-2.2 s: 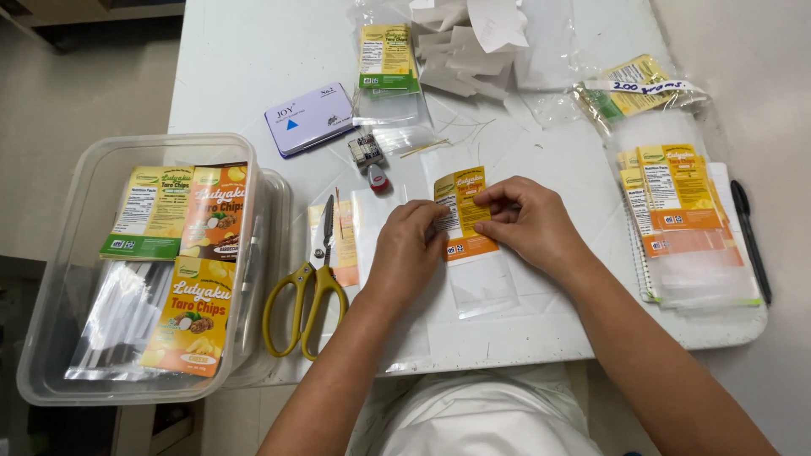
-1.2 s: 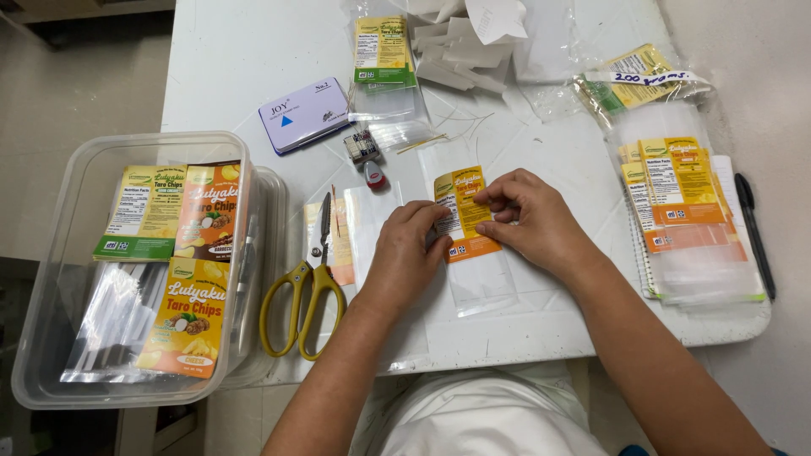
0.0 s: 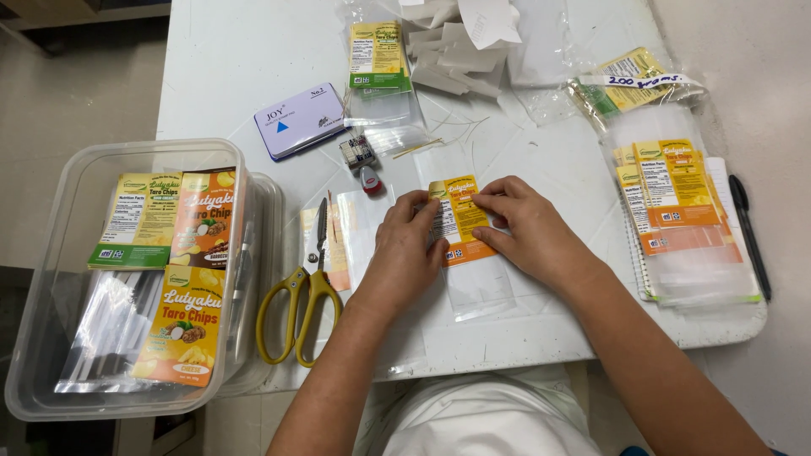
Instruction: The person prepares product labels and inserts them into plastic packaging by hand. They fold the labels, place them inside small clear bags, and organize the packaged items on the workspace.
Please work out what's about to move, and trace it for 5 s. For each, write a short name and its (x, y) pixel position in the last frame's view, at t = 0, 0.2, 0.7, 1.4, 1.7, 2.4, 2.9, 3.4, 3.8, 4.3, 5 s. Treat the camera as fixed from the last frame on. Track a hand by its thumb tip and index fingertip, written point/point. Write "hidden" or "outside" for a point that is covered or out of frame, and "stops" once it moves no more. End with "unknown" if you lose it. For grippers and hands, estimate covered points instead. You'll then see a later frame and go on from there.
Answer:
yellow-orange product label: (460, 219) (457, 220) (463, 227) (456, 204) (448, 227) (457, 220) (442, 235) (680, 188) (672, 193) stops
small clear plastic bag: (474, 274) (474, 273) (476, 274) (475, 260) (462, 242) (473, 260) (456, 252) (686, 213) (679, 219) stops
small clear plastic bag: (362, 251) (362, 251) (362, 251) (362, 251) (362, 251) (362, 251) (370, 262) (369, 275) (361, 286) (397, 306) (504, 273)
white label backing sheet: hidden hidden hidden (466, 230) (494, 308) (451, 111) stops
left hand: (441, 242)/(436, 201) (442, 242)/(436, 203) (445, 252)/(439, 228) (433, 230)/(437, 223) (465, 345)/(460, 349) (443, 163)/(445, 119) (408, 356)/(393, 290) (399, 380)/(397, 329) (384, 371)/(363, 327) (366, 353)/(368, 341) (347, 280)/(339, 258)
right hand: (479, 231)/(475, 200) (476, 229)/(467, 203) (437, 191)/(440, 177) (434, 195)/(440, 190) (437, 190)/(435, 181) (458, 271)/(471, 183) (462, 282)/(447, 200) (672, 218)/(706, 160) (407, 356)/(387, 290) (454, 344)/(412, 320) (531, 332)/(501, 309)

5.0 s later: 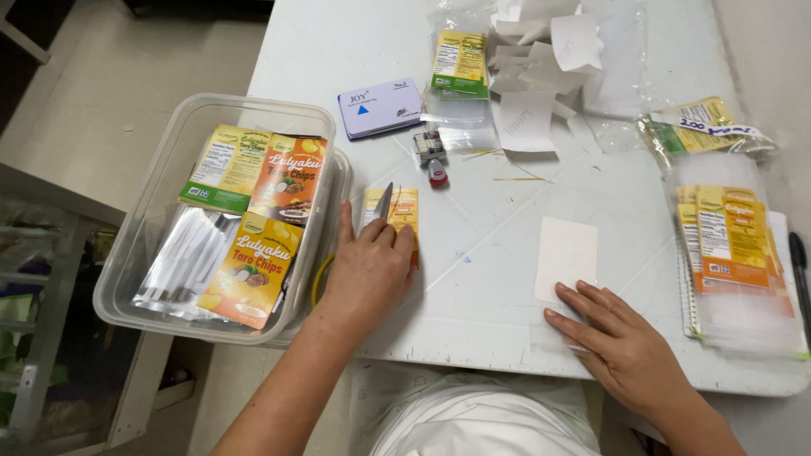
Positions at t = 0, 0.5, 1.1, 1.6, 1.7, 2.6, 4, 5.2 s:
yellow-orange product label: (394, 214) (396, 206) (566, 293) (552, 287) (556, 292) (579, 310) (602, 294) (593, 308)
small clear plastic bag: (566, 275) (585, 279) (600, 233) stops
left hand: (403, 260)/(401, 237) (385, 259)/(413, 210) (552, 347)/(561, 326) (513, 256)/(508, 229) (522, 254)/(522, 246) (537, 280)/(539, 281) stops
right hand: (576, 342)/(550, 313) (576, 344)/(549, 325) (597, 306)/(540, 286) (568, 265)/(533, 267) (564, 272)/(532, 275) (536, 280)/(537, 272) (548, 284)/(550, 284) (548, 281)/(548, 284)

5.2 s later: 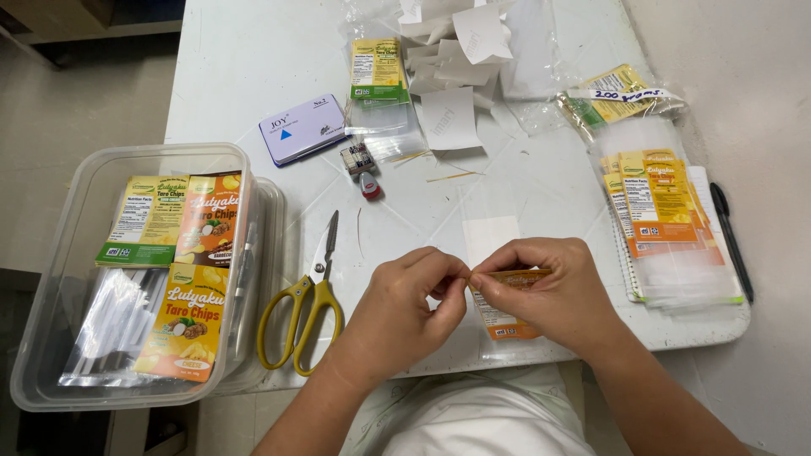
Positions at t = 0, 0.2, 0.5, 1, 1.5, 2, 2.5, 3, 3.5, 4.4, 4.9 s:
yellow-orange product label: (509, 304) (511, 310) (511, 314) (508, 315) (453, 249) (442, 246) (436, 244) (437, 244) (436, 241) (447, 241) (440, 251)
left hand: (457, 285)/(465, 282) (458, 283)/(468, 289) (462, 284)/(467, 291) (461, 286)/(465, 295) (470, 285)/(473, 287) (458, 271)/(453, 264) (457, 269)/(446, 272) (459, 266)/(453, 274) (459, 275)/(453, 286) (473, 280)/(458, 265) (468, 292)/(455, 302)
right hand: (475, 281)/(476, 284) (473, 283)/(475, 283) (476, 292)/(475, 285) (471, 295)/(472, 281) (482, 274)/(479, 248) (464, 278)/(463, 261) (459, 283)/(457, 267) (461, 285)/(458, 266) (477, 279)/(466, 278) (484, 273)/(476, 267) (482, 279)/(471, 264)

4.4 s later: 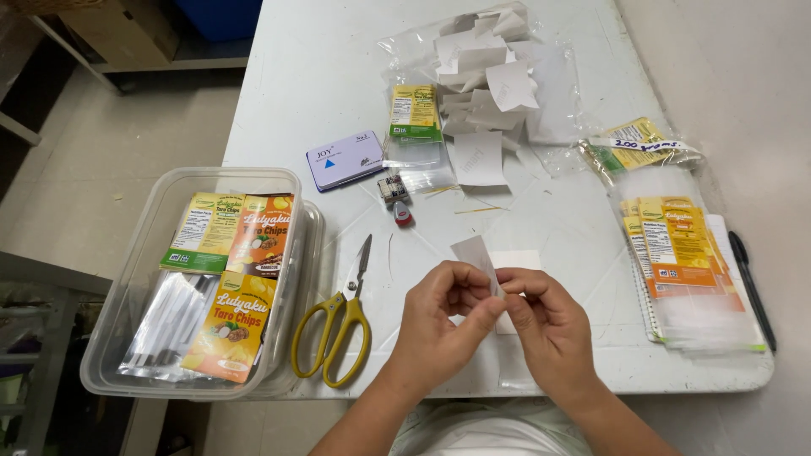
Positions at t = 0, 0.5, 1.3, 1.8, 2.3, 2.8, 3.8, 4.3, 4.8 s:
yellow-orange product label: (478, 266) (472, 274) (502, 261) (519, 282) (516, 261) (523, 282) (524, 288) stops
small clear plastic bag: (517, 262) (517, 262) (517, 262) (517, 262) (517, 262) (517, 262) (535, 330) stops
white label backing sheet: (474, 262) (468, 272) (500, 264) (519, 287) hidden hidden hidden hidden hidden
left hand: (502, 302)/(488, 288) (497, 313)/(485, 321) (477, 277)/(491, 268) (485, 287)/(500, 272) (491, 258)/(485, 232) (501, 301)/(505, 276) (504, 308)/(510, 281) (503, 306)/(504, 265) (506, 307)/(503, 264)
right hand: (511, 298)/(503, 292) (509, 303)/(498, 290) (534, 278)/(518, 251) (519, 304)/(518, 260) (520, 260)/(526, 234) (534, 296)/(551, 243) (536, 302)/(538, 273) (536, 301)/(535, 268) (537, 301)/(535, 266)

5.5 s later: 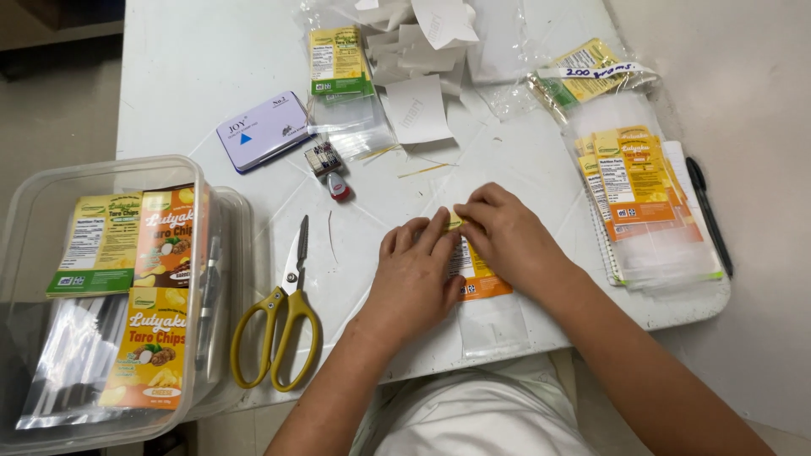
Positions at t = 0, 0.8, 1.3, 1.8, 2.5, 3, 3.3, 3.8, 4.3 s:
yellow-orange product label: (476, 260) (482, 237) (470, 258) (468, 254) (527, 219) (605, 187) (666, 187) stops
small clear plastic bag: (488, 304) (487, 279) (478, 274) (476, 269) (532, 238) (616, 206) (668, 196) stops
white label backing sheet: (417, 110) (417, 110) (417, 110) (417, 110) (417, 110) (417, 110) (417, 110) (417, 110) (432, 126)
white label backing sheet: hidden (481, 261) (503, 351) (387, 230) (382, 230) (387, 228) (378, 225) (408, 52) (417, 98)
white label backing sheet: (445, 22) (445, 22) (445, 22) (445, 22) (445, 22) (445, 22) (445, 22) (440, 11) outside
left hand: (459, 282)/(454, 237) (441, 257)/(439, 262) (482, 378)/(480, 382) (374, 280)/(381, 269) (370, 279)/(377, 270) (373, 278)/(380, 267) (369, 275)/(373, 263) (402, 92)/(408, 87) (419, 148)/(427, 119)
right hand: (465, 229)/(460, 216) (463, 221)/(453, 219) (443, 219)/(443, 212) (462, 268)/(462, 159) (543, 198)/(533, 133) (621, 154)/(606, 120) (491, 90)/(497, 41) (461, 36)/(453, 24) outside

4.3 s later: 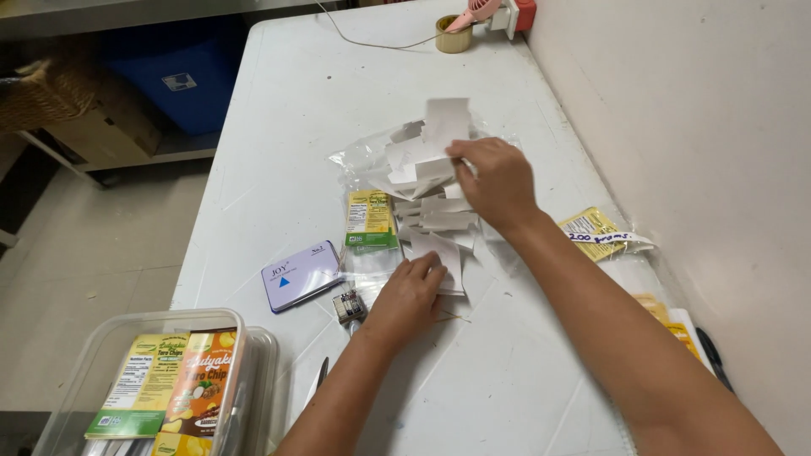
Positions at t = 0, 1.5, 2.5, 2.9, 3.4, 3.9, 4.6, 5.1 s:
pile of white backing papers: (433, 215) (438, 193) (437, 187) (434, 190) (433, 190) (433, 191) (436, 202) (441, 198)
left hand: (435, 297)/(443, 272) (434, 218)/(430, 205) (444, 215)/(437, 204) (448, 209)/(440, 202) (435, 210)/(430, 199) (429, 212)/(425, 207) (434, 218)/(427, 196) (421, 213)/(427, 187)
right hand: (458, 159)/(448, 154) (455, 214)/(457, 218) (458, 226)/(449, 204) (452, 225)/(451, 214) (445, 212)/(449, 192) (443, 211)/(435, 198) (444, 215)/(438, 198) (443, 212)/(447, 200)

